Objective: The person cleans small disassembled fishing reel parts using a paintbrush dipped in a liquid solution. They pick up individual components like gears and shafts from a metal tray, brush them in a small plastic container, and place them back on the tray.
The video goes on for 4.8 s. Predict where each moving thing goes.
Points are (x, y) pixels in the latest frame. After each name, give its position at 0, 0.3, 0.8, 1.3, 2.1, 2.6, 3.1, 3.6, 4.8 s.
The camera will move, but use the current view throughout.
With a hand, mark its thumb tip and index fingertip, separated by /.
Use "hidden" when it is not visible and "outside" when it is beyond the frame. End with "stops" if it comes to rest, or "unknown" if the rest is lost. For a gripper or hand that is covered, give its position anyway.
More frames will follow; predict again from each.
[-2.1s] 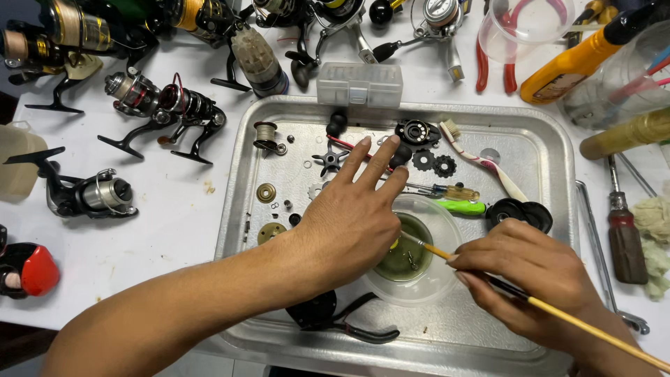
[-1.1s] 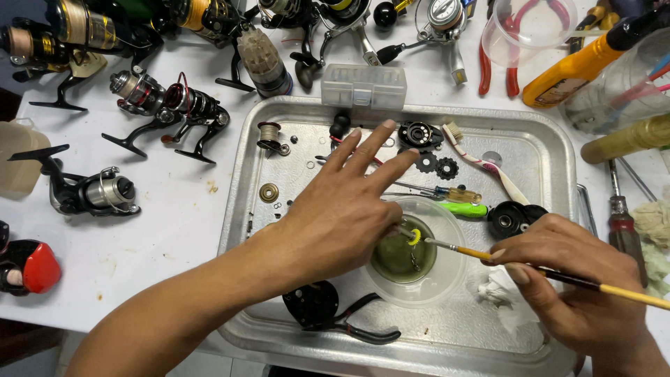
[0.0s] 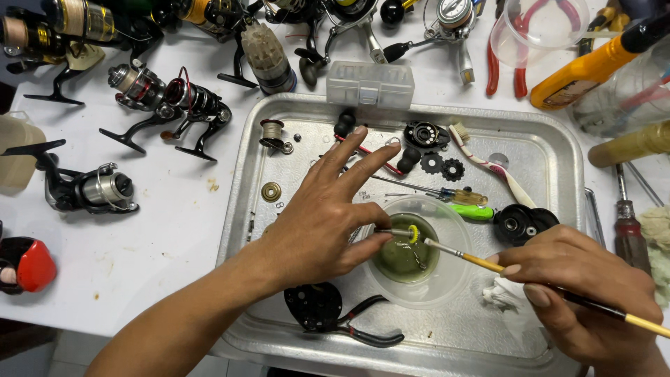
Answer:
yellow-handled paintbrush: (550, 287) (539, 297) (535, 295) (531, 306) (531, 304) (533, 304) (532, 304) (530, 303) (545, 293)
metal shaft with yellow gear: (406, 232) (404, 235) (406, 242) (401, 249) (400, 246) (399, 241) (397, 241) (396, 240) (408, 230)
left hand: (390, 241)/(385, 225) (391, 243)/(390, 226) (394, 247)/(392, 230) (398, 260)/(393, 237) (412, 254)/(394, 244) (411, 251)/(399, 247) (410, 249)/(394, 247) (408, 244)/(390, 247) (392, 232)/(399, 218)
right hand: (532, 283)/(510, 273) (501, 284)/(483, 272) (496, 282)/(478, 270) (498, 297)/(476, 283) (489, 291)/(469, 275) (485, 291)/(468, 274) (488, 291)/(469, 276) (486, 288)/(467, 275) (517, 284)/(496, 268)

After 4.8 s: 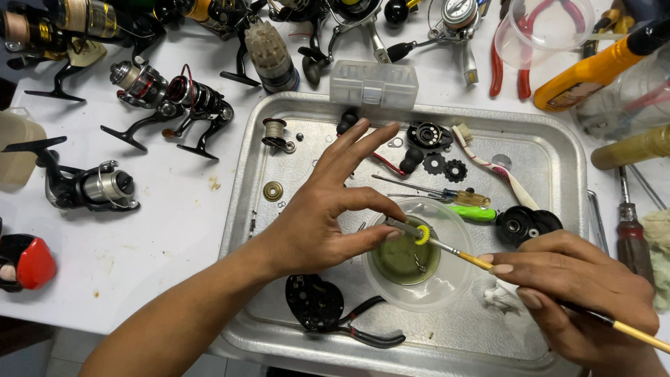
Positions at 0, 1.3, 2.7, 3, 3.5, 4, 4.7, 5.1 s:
left hand: (395, 233)/(403, 219) (392, 227)/(398, 220) (437, 240)/(421, 244) (440, 238)/(428, 242) (442, 238)/(440, 236) (442, 241)/(436, 239) (440, 242)/(430, 243) (439, 242)/(435, 240)
right hand: (522, 285)/(500, 269) (557, 292)/(518, 271) (466, 280)/(457, 268) (470, 278)/(463, 270) (464, 285)/(457, 269) (471, 285)/(464, 270) stops

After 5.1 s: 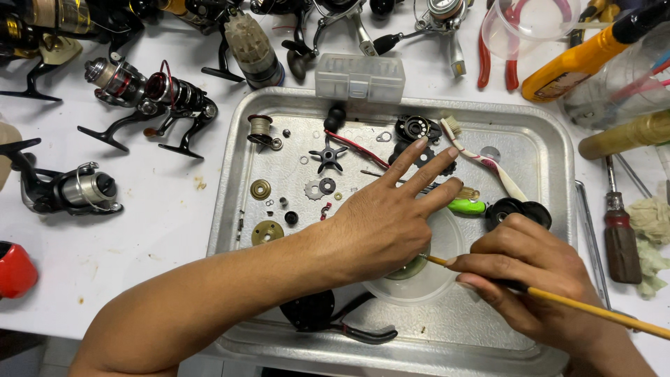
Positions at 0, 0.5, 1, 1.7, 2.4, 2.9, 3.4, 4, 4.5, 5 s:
yellow-handled paintbrush: (541, 293) (541, 288) (543, 286) (540, 293) (539, 289) (535, 280) (536, 284) (535, 284) (543, 274) (539, 291)
left hand: (427, 237)/(423, 234) (431, 233)/(424, 231) (430, 233)/(422, 233) (431, 233)/(430, 229) (433, 228)/(444, 217) (431, 228)/(422, 227) (435, 229)/(423, 229) (434, 227)/(424, 226) (416, 234)/(404, 236) (386, 261)/(391, 244)
right hand: (461, 280)/(455, 265) (457, 272)/(452, 260) (464, 271)/(456, 259) (456, 270)/(450, 259) (466, 272)/(458, 260) (459, 263)/(454, 254) (457, 261)/(451, 252) (466, 262)/(459, 255) (492, 265)/(481, 262) (499, 286)/(491, 274)

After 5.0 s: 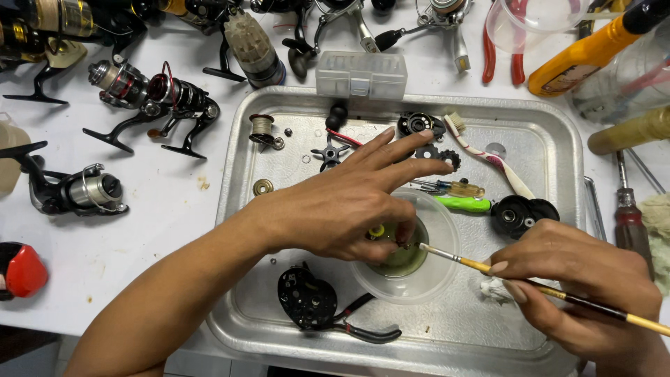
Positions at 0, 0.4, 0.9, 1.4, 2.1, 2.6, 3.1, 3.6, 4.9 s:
yellow-handled paintbrush: (546, 289) (540, 279) (539, 279) (533, 292) (536, 289) (539, 295) (541, 303) (543, 293) (539, 280)
small metal worm shaft: (403, 244) (404, 243) (405, 242) (403, 238) (406, 237) (408, 242) (407, 232) stops
left hand: (390, 259)/(395, 242) (388, 252)/(396, 239) (391, 251)/(397, 237) (390, 248)/(396, 232) (393, 247)/(395, 233) (394, 245)/(396, 235) (394, 240)/(394, 234) (394, 241)/(392, 231) (398, 233)/(397, 231)
right hand: (505, 284)/(498, 272) (489, 273)/(488, 263) (486, 273)/(492, 268) (477, 285)/(473, 269) (478, 273)/(488, 267) (485, 280)/(495, 272) (480, 278)/(494, 268) (481, 266)/(493, 265) (478, 259)/(487, 257)

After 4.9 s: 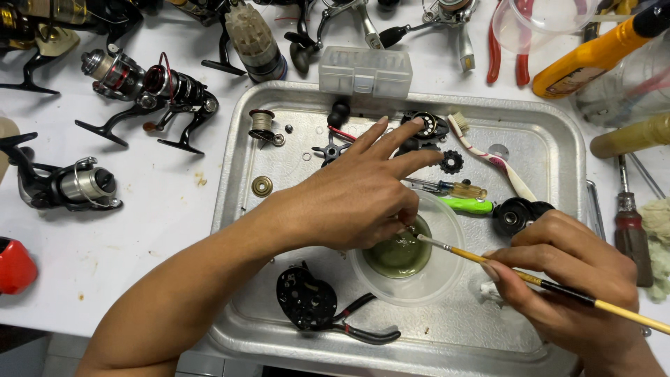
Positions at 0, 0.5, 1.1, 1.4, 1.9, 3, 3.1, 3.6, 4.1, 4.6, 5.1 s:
yellow-handled paintbrush: (544, 284) (550, 280) (544, 280) (547, 282) (548, 283) (558, 275) (559, 275) (562, 270) (559, 275) (557, 282) (559, 282)
small metal worm shaft: (409, 229) (412, 229) (406, 229) (408, 229) (409, 231) (420, 232) (420, 231) (423, 222) (425, 231) (426, 234) (427, 237)
left hand: (401, 232)/(399, 230) (402, 229)/(402, 227) (401, 222)/(396, 228) (403, 222)/(401, 220) (405, 225)/(401, 219) (411, 242)/(407, 226) (409, 243)/(407, 225) (409, 238)/(421, 219) (416, 238)/(433, 229) (426, 226)/(447, 222) (418, 240)/(431, 222)
right hand: (482, 261)/(492, 259) (483, 258)/(492, 257) (481, 263)/(489, 257) (490, 269)/(495, 258) (489, 269)/(498, 261) (504, 257)/(507, 253) (503, 256)/(504, 252) (511, 253)/(516, 249) (516, 261)/(517, 253) (514, 263)/(517, 252) (513, 262)/(520, 260)

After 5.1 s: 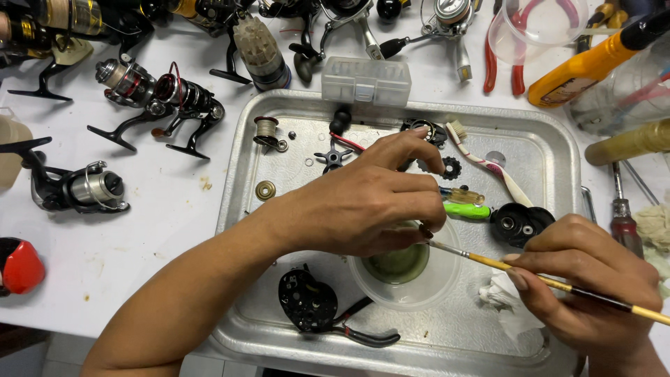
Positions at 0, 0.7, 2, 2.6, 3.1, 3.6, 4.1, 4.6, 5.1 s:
yellow-handled paintbrush: (553, 284) (542, 285) (536, 284) stops
small metal worm shaft: (425, 240) (407, 258) stops
left hand: (417, 243)/(429, 225) (404, 266)/(414, 252) (410, 268)/(418, 247) (406, 265)/(418, 245) (405, 259)/(413, 246) (403, 257)/(415, 244) (403, 255)/(416, 243) (402, 256)/(416, 244) (405, 260)/(422, 241)
right hand: (508, 265)/(516, 263) (485, 269)/(487, 267) (480, 271)/(488, 266) (478, 270)/(487, 266) (507, 286)/(505, 267) (518, 293)/(510, 271) (519, 294)/(510, 270) (518, 292)/(508, 269) (515, 293)/(505, 268)

